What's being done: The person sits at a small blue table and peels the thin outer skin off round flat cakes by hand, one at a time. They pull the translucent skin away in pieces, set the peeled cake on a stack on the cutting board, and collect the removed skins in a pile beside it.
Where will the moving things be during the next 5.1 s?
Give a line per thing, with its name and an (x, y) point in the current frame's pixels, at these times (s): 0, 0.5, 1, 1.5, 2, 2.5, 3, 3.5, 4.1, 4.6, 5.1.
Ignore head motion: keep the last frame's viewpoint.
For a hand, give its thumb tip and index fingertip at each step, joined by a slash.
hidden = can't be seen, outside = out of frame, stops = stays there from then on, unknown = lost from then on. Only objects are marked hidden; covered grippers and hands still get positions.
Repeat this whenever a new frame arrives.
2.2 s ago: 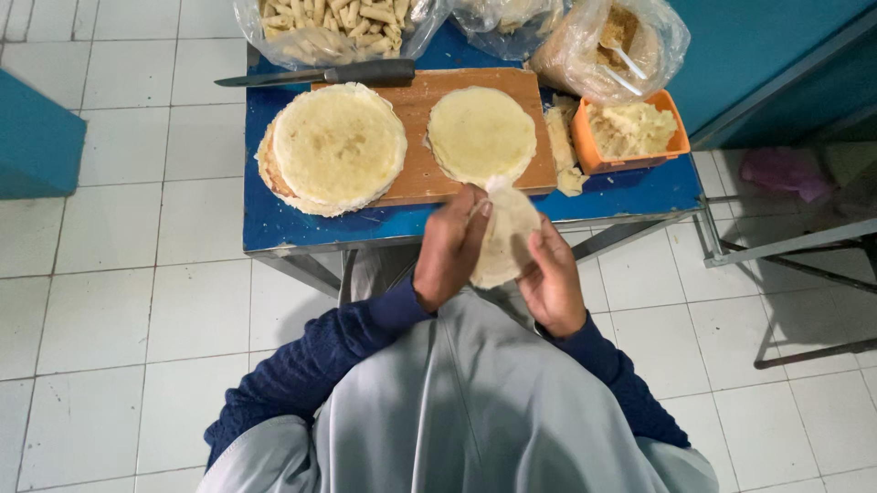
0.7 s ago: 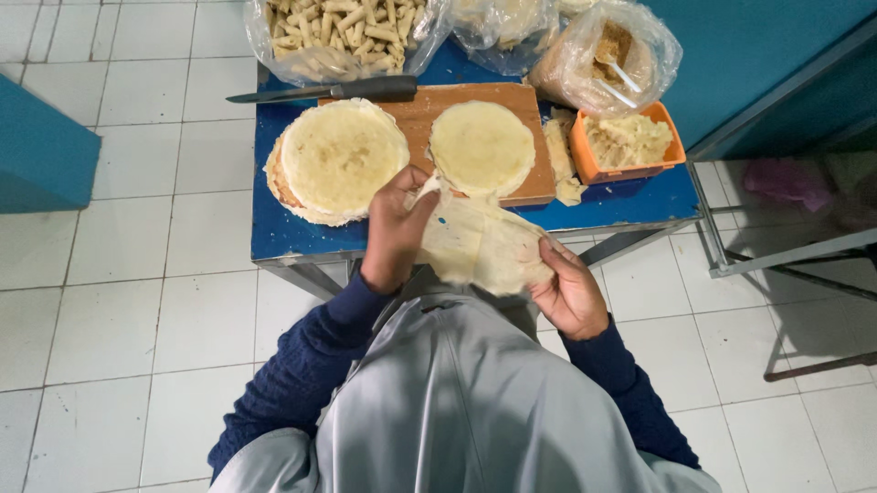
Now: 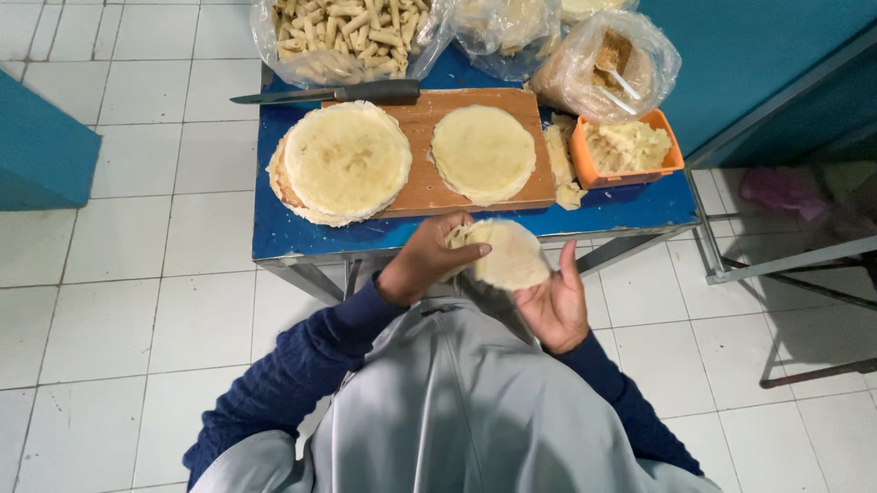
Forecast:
round thin pastry wrapper: (511, 255) (535, 238) (545, 58) (474, 145) (457, 148) stops
torn thin pastry wrapper: (466, 241) (446, 251) (328, 225) (395, 172) (488, 173) (488, 127) stops
stack of pale round wrappers: (347, 157) (347, 157) (347, 157) (347, 157) (347, 157) (347, 157) (347, 157) (347, 157) (328, 151) (349, 147) (439, 168)
left hand: (490, 252)/(483, 244) (439, 257)/(443, 237) (342, 219)/(344, 187) (402, 156)/(412, 112) (490, 164)/(528, 104) (463, 120)/(473, 100) (454, 105)/(458, 92) (332, 92)/(336, 88) (322, 215)/(322, 215) (338, 169)/(347, 154) (437, 212)/(419, 162)
right hand: (571, 244)/(513, 240) (584, 233)/(571, 222) (542, 109)/(536, 98) (494, 198)/(475, 167) (520, 173)/(515, 152) (511, 143)/(512, 120) (503, 136)/(505, 110) (460, 148)/(447, 125) (351, 184)/(335, 170) (412, 123)/(390, 120) (459, 222)/(468, 211)

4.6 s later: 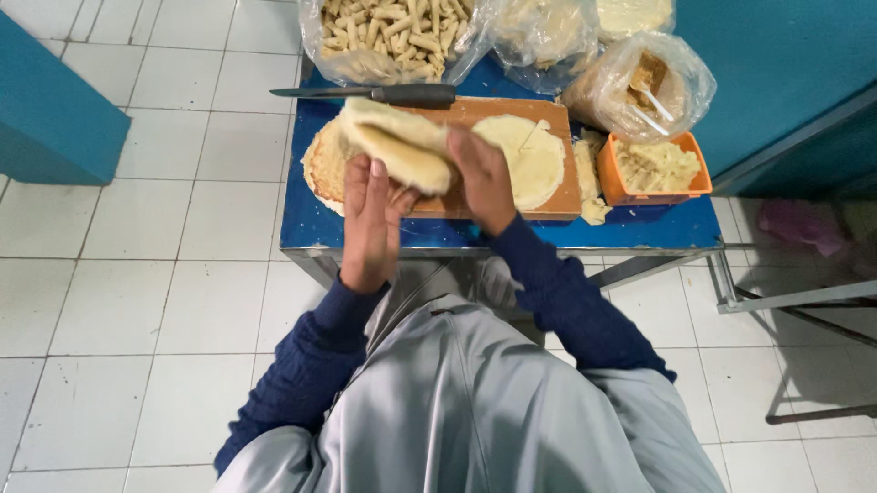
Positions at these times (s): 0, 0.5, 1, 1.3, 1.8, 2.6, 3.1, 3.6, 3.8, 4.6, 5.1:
stack of pale round wrappers: (397, 145) (494, 173) (510, 174) (517, 172) (526, 172) (545, 183) (563, 189) (554, 188) (551, 188) (541, 205) (545, 205)
left hand: (377, 166)/(385, 152) (468, 215)/(454, 165) (492, 226)/(483, 190) (500, 222)/(490, 185) (504, 207)/(500, 176) (518, 221)/(517, 183) (536, 243)/(530, 205) (534, 251)/(530, 211) (535, 253)/(531, 211) (528, 247)/(522, 214) (531, 260)/(525, 213)
right hand: (452, 127)/(429, 123) (492, 226)/(503, 216) (511, 217)/(505, 217) (518, 210)/(515, 209) (545, 209)/(529, 207) (547, 231)/(552, 219) (555, 231)/(557, 228) (538, 244)/(552, 231) (536, 241)/(550, 233) (538, 251)/(539, 242) (535, 251)/(538, 248)

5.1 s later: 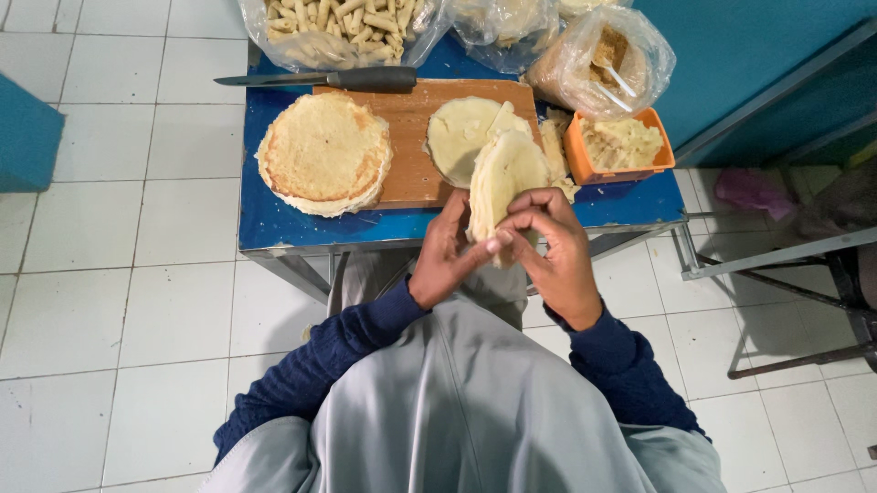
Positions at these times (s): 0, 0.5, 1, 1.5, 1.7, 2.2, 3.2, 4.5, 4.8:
stack of pale round wrappers: (506, 185) (502, 187) (500, 170) (471, 201) (464, 194) (476, 196) (470, 204) (406, 189) (347, 137)
round thin pastry wrapper: hidden hidden hidden (508, 198) (504, 208) (507, 225) (515, 213) (519, 232) (606, 93)
left hand: (500, 243)/(492, 196) (482, 222)/(481, 209) (485, 232)/(483, 187) (464, 204)/(469, 179) (453, 196)/(455, 172) (461, 212)/(457, 188) (451, 215)/(444, 186) (364, 143)/(387, 131) (277, 128)/(307, 101)
right hand: (503, 234)/(506, 230) (517, 228)/(520, 228) (490, 221)/(520, 194) (512, 207)/(518, 212) (526, 200)/(525, 202) (508, 193)/(506, 185) (515, 175)/(515, 189) (566, 228)/(544, 216) (600, 125)/(591, 107)

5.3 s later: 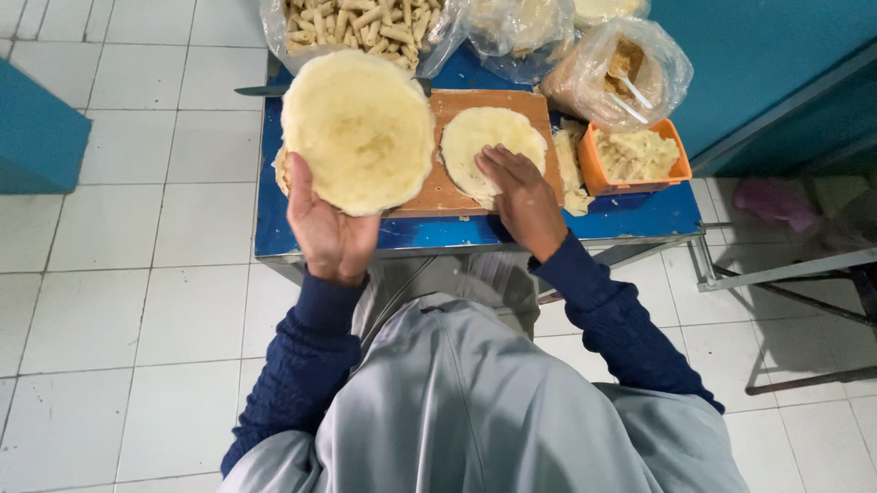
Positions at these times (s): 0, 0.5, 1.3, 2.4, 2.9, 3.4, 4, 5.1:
stack of pale round wrappers: (358, 131) (445, 138) (467, 153) (450, 193) (424, 192) (329, 141) (377, 131) (447, 159)
round thin pastry wrapper: (493, 152) (516, 142) (516, 142) (516, 142) (516, 142) (516, 142) hidden hidden
round thin pastry wrapper: hidden hidden hidden (496, 189) (510, 206) (528, 100) (494, 154) (508, 140)
left hand: (290, 156)/(323, 115) (378, 148)/(423, 118) (441, 179)/(456, 146) (438, 192)/(450, 156) (395, 192)/(402, 172) (253, 157)/(296, 115) (305, 152)/(347, 109) (452, 200)/(452, 149)
right hand: (507, 196)/(480, 157) (471, 210)/(477, 176) (475, 206)/(475, 197) (518, 181)/(503, 178) (565, 206)/(545, 197) (533, 154)/(517, 132) (479, 198)/(470, 169) (517, 147)/(508, 151)

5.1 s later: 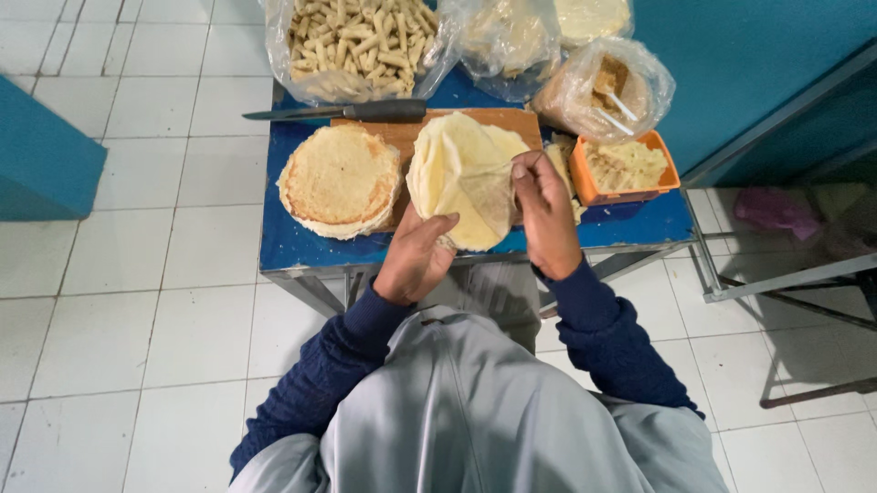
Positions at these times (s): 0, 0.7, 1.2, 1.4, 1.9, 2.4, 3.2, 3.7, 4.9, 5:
stack of pale round wrappers: (445, 178) (443, 209) (409, 238) (377, 223) (357, 181) (397, 175) (435, 180) (427, 190) (331, 174) (336, 172)
round thin pastry wrapper: (486, 183) (491, 215) (512, 250) (588, 234) (484, 171) (500, 163) (500, 163) (500, 163) hidden hidden
left hand: (451, 217)/(450, 169) (426, 215)/(436, 178) (363, 234)/(388, 206) (329, 228)/(353, 202) (280, 197)/(324, 161) (353, 205)/(373, 174) (433, 226)/(429, 192) (392, 195)/(402, 168) (251, 199)/(295, 154) (256, 200)/(301, 153)
right hand: (511, 165)/(502, 170) (514, 187)/(493, 182) (554, 240)/(529, 231) (626, 223)/(606, 206) (487, 217)/(474, 184) (498, 203)/(494, 158) (498, 180)/(498, 182) (516, 205)/(500, 196) (496, 211)/(482, 190) (498, 212)/(480, 190)

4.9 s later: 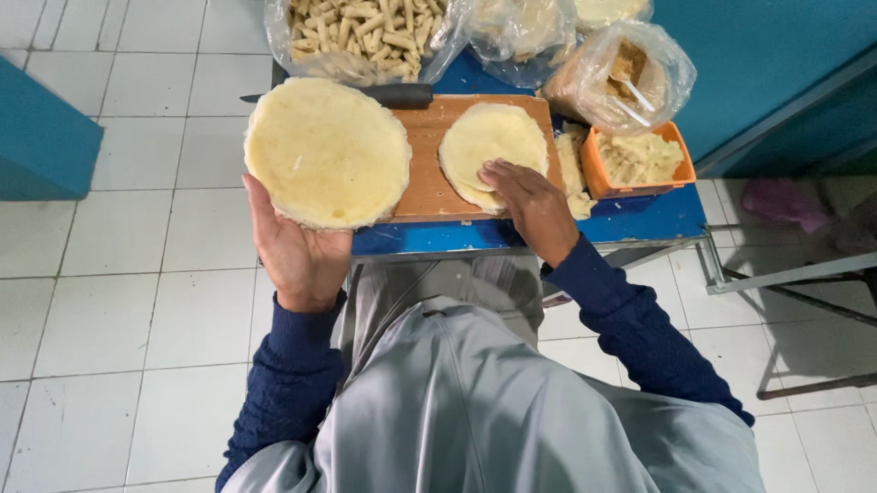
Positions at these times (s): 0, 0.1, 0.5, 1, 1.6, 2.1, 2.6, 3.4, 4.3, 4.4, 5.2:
stack of pale round wrappers: (327, 152) (333, 150) (375, 137) (440, 124) (461, 140) (459, 160) (469, 175) (440, 201) (362, 128) (373, 121) (451, 131)
round thin pastry wrapper: (493, 151) (493, 153) (513, 119) (513, 119) (513, 119) (513, 119) (513, 119) (513, 119) hidden hidden hidden
round thin pastry wrapper: hidden hidden hidden hidden hidden (493, 164) (504, 167) (514, 204) (502, 143) (504, 139) (515, 125)
left hand: (243, 177)/(289, 130) (249, 178)/(296, 129) (306, 160)/(344, 118) (390, 140)/(436, 112) (425, 156)/(470, 137) (455, 192)/(462, 147) (463, 219)/(473, 184) (391, 172)/(430, 160) (282, 150)/(328, 106) (299, 141)/(346, 101) (430, 172)/(438, 131)
right hand: (501, 194)/(486, 171) (503, 195)/(485, 171) (484, 175)/(477, 137) (451, 189)/(459, 161) (468, 186)/(472, 178) (516, 148)/(511, 151) (494, 159)/(494, 144) (559, 192)/(532, 181) (488, 189)/(479, 163) (485, 190)/(476, 161) (463, 156)/(461, 156)

